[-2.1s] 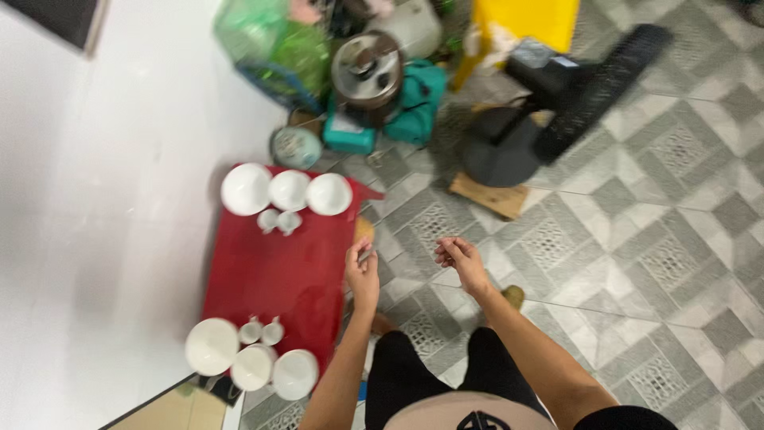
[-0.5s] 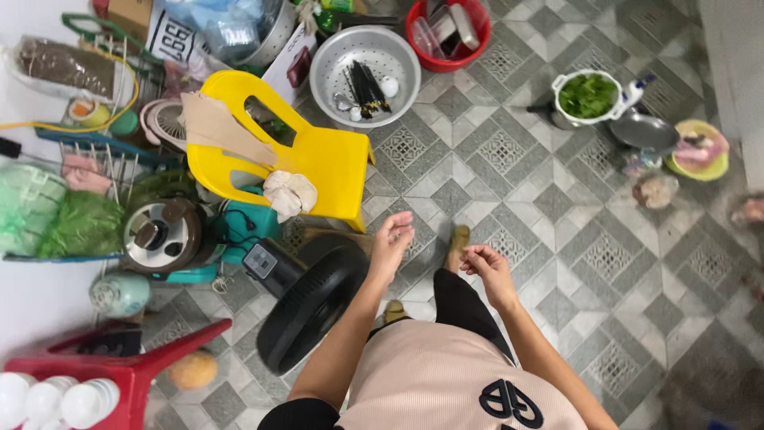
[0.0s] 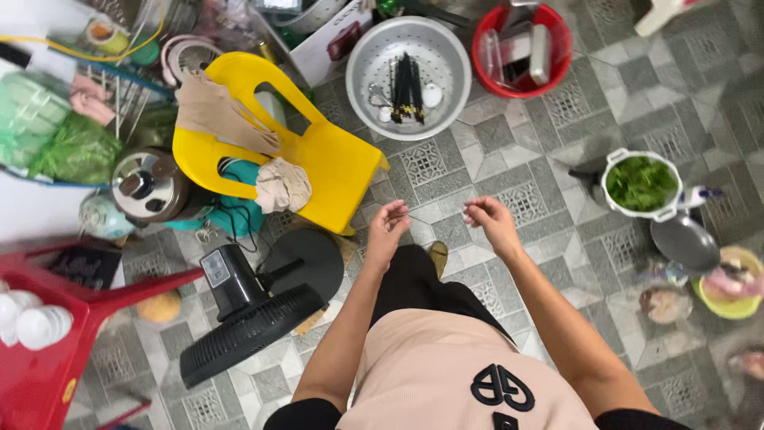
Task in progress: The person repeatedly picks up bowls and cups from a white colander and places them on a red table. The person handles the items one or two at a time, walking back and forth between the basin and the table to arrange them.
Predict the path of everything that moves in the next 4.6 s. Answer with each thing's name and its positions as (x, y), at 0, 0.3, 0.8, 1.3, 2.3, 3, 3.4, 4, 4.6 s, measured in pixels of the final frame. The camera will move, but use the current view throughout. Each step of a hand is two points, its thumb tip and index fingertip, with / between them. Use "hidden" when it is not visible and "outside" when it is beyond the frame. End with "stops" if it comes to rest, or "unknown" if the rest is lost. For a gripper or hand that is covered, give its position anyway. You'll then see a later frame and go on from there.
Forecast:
small white bowl: (432, 94) (432, 94) (432, 94) (432, 94) (432, 109) (447, 82) (436, 68) (408, 47) (456, 106)
small white bowl: hidden hidden hidden hidden (433, 122) (419, 103) (411, 92) (402, 69) (397, 116)
left hand: (408, 222)/(402, 203) (417, 186)/(407, 171) (461, 106)/(446, 97) (441, 113)/(425, 114) (425, 121)/(413, 113) (433, 126)/(435, 120) (417, 92)/(402, 88) (391, 73)/(394, 65) (388, 120)/(387, 121)
right hand: (472, 208)/(467, 205) (457, 148)/(453, 148) (478, 105)/(474, 106) (452, 108)/(453, 105) (433, 120)/(430, 100) (455, 74)/(443, 77) (443, 63)/(434, 61) (416, 39)/(405, 41) (460, 100)/(453, 106)

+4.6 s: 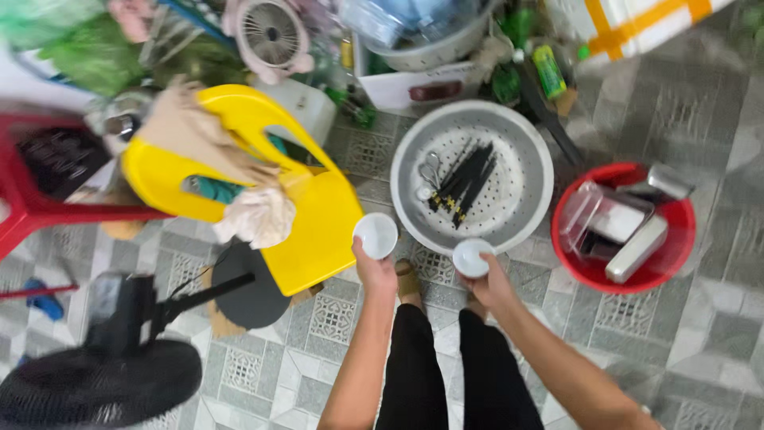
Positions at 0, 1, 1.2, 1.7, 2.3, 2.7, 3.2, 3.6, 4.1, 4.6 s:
small white bowl: (473, 257) outside outside outside outside outside outside outside outside outside
small white bowl: (375, 235) outside outside outside outside outside outside outside outside outside
left hand: (354, 240)/(363, 230) outside outside outside outside outside outside outside outside outside
right hand: (482, 255)/(474, 249) (301, 400)/(294, 397) outside outside outside outside outside outside outside outside/(7, 233)

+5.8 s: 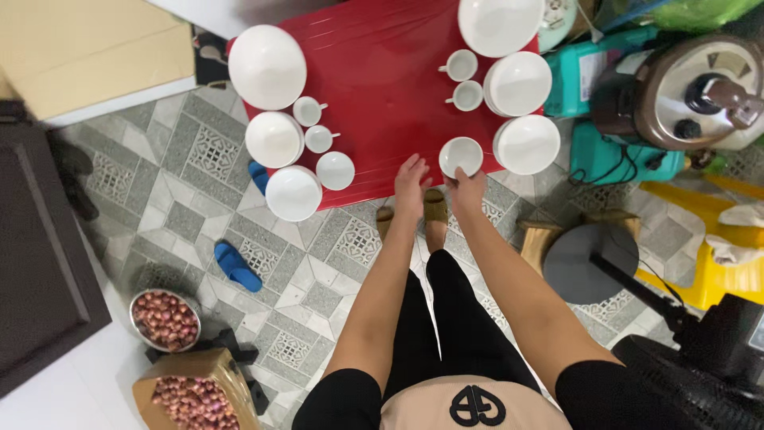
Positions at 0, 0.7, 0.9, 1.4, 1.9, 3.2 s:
small white bowl: (461, 158) (458, 144) (457, 144) (463, 140) (465, 126) (465, 126)
left hand: (419, 164)/(417, 155) (432, 165)/(428, 154) (432, 165)/(427, 154) (434, 167)/(431, 154) (443, 198)/(440, 179) outside
right hand: (459, 168)/(467, 160) (451, 153)/(458, 151) (452, 153)/(458, 152) (456, 149)/(460, 152) (529, 227)/(524, 222) outside

